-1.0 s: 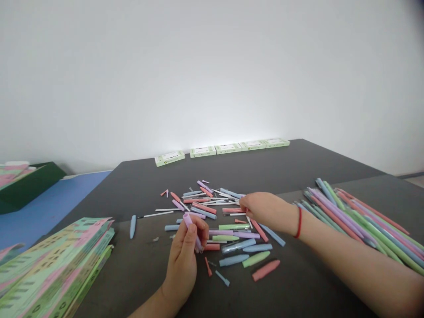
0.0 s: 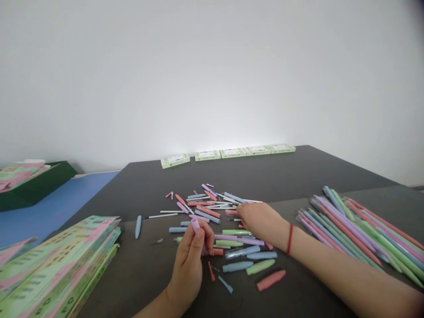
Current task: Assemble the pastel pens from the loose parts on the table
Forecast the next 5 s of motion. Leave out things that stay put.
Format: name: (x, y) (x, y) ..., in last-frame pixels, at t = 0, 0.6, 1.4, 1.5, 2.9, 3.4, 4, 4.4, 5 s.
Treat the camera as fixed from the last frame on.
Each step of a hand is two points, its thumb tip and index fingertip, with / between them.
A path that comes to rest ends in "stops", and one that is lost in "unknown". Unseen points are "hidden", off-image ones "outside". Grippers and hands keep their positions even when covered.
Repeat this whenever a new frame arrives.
purple pen barrel: (197, 230) (209, 239) stops
white ink refill: (237, 220) (222, 231) stops
left hand: (200, 227)/(211, 241) (224, 242)/(223, 245) (226, 244)/(222, 254) (225, 243)/(222, 253) (224, 240)/(223, 250) (226, 241)/(221, 254) (226, 241)/(223, 252) (222, 238)/(218, 252) (222, 240)/(218, 253)
right hand: (242, 221)/(242, 218) (224, 230)/(224, 231) (215, 199)/(215, 193) (218, 199)/(219, 193) (218, 193)/(220, 200) (220, 208)/(226, 212) (219, 216)/(224, 219) (236, 167)/(234, 165) (224, 180)/(222, 180)

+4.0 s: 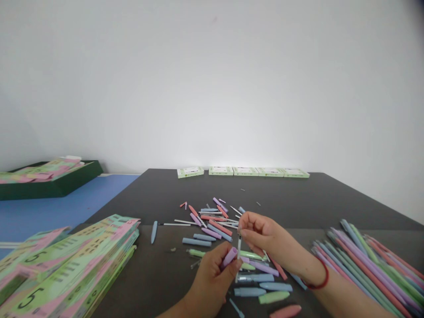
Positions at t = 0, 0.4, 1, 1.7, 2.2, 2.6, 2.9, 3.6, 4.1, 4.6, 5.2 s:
purple pen barrel: (229, 257) (226, 254) (227, 256) (228, 256) (233, 257) (235, 263) (234, 263) (238, 270) (236, 272) (232, 264) (231, 259)
white ink refill: (239, 247) (236, 246) (235, 248) (237, 249) (260, 236) (256, 242) (245, 246) (247, 254) (249, 260) (241, 256) (234, 252)
left hand: (241, 259)/(237, 271) (238, 256)/(232, 270) (239, 258)/(232, 272) (239, 259)/(235, 269) (242, 262)/(242, 266) (246, 266)/(248, 279) (245, 267)/(248, 277) (247, 270)/(247, 280) (247, 274)/(245, 287) (244, 269)/(243, 283) (238, 262)/(240, 282)
right hand: (238, 233)/(241, 236) (251, 186)/(249, 184) (237, 197)/(235, 196) (242, 214)/(233, 219) (269, 220)/(264, 230) (261, 230)/(255, 239) (251, 244)/(241, 234) (250, 265)/(247, 274) (270, 267)/(262, 278) (248, 277)/(245, 286) (260, 197)/(255, 194)

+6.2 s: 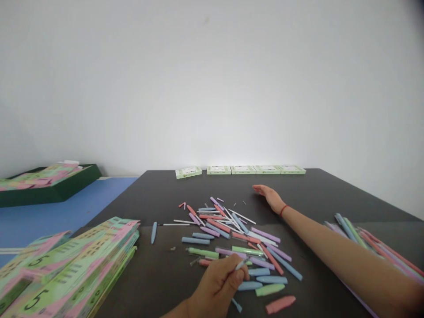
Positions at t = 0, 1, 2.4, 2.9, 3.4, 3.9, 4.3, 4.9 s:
purple pen barrel: (238, 266) (238, 262) (235, 253) (237, 254) (232, 254) (232, 248) (232, 250) (222, 248)
white ink refill: (244, 261) (242, 254) (238, 245) hidden hidden hidden hidden hidden
purple pen tip section: (211, 231) (211, 231) (252, 224) (241, 241) (245, 246) (240, 248) (246, 249) (238, 248)
left hand: (244, 270)/(246, 286) (240, 267)/(246, 283) (239, 259)/(243, 275) (240, 259)/(243, 275) (234, 259)/(238, 255) (228, 257)/(231, 248) (226, 257)/(232, 246) (220, 252)/(227, 244)
right hand: (252, 187)/(250, 184) (213, 218)/(216, 216) (251, 221)/(253, 228) (241, 244)/(241, 248) (246, 254)/(243, 256) (242, 250)/(249, 258) (240, 251)/(245, 254) (239, 249)/(242, 250)

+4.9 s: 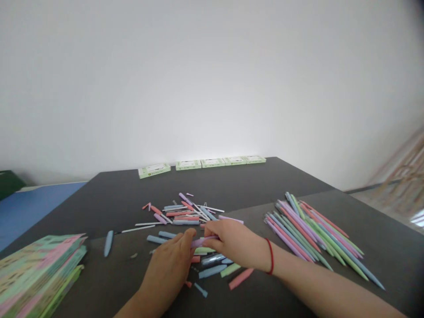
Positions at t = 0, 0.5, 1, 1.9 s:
purple pen barrel: (193, 244) (205, 247) (204, 247) (265, 226)
purple pen tip section: (206, 240) (210, 247) (212, 244) (277, 238)
left hand: (187, 249)/(195, 240) (192, 255)/(198, 245) (193, 259)/(199, 245) (220, 311)/(220, 305)
right hand: (203, 242)/(208, 242) (204, 242)/(214, 259) (204, 249)/(207, 253) (283, 238)/(282, 237)

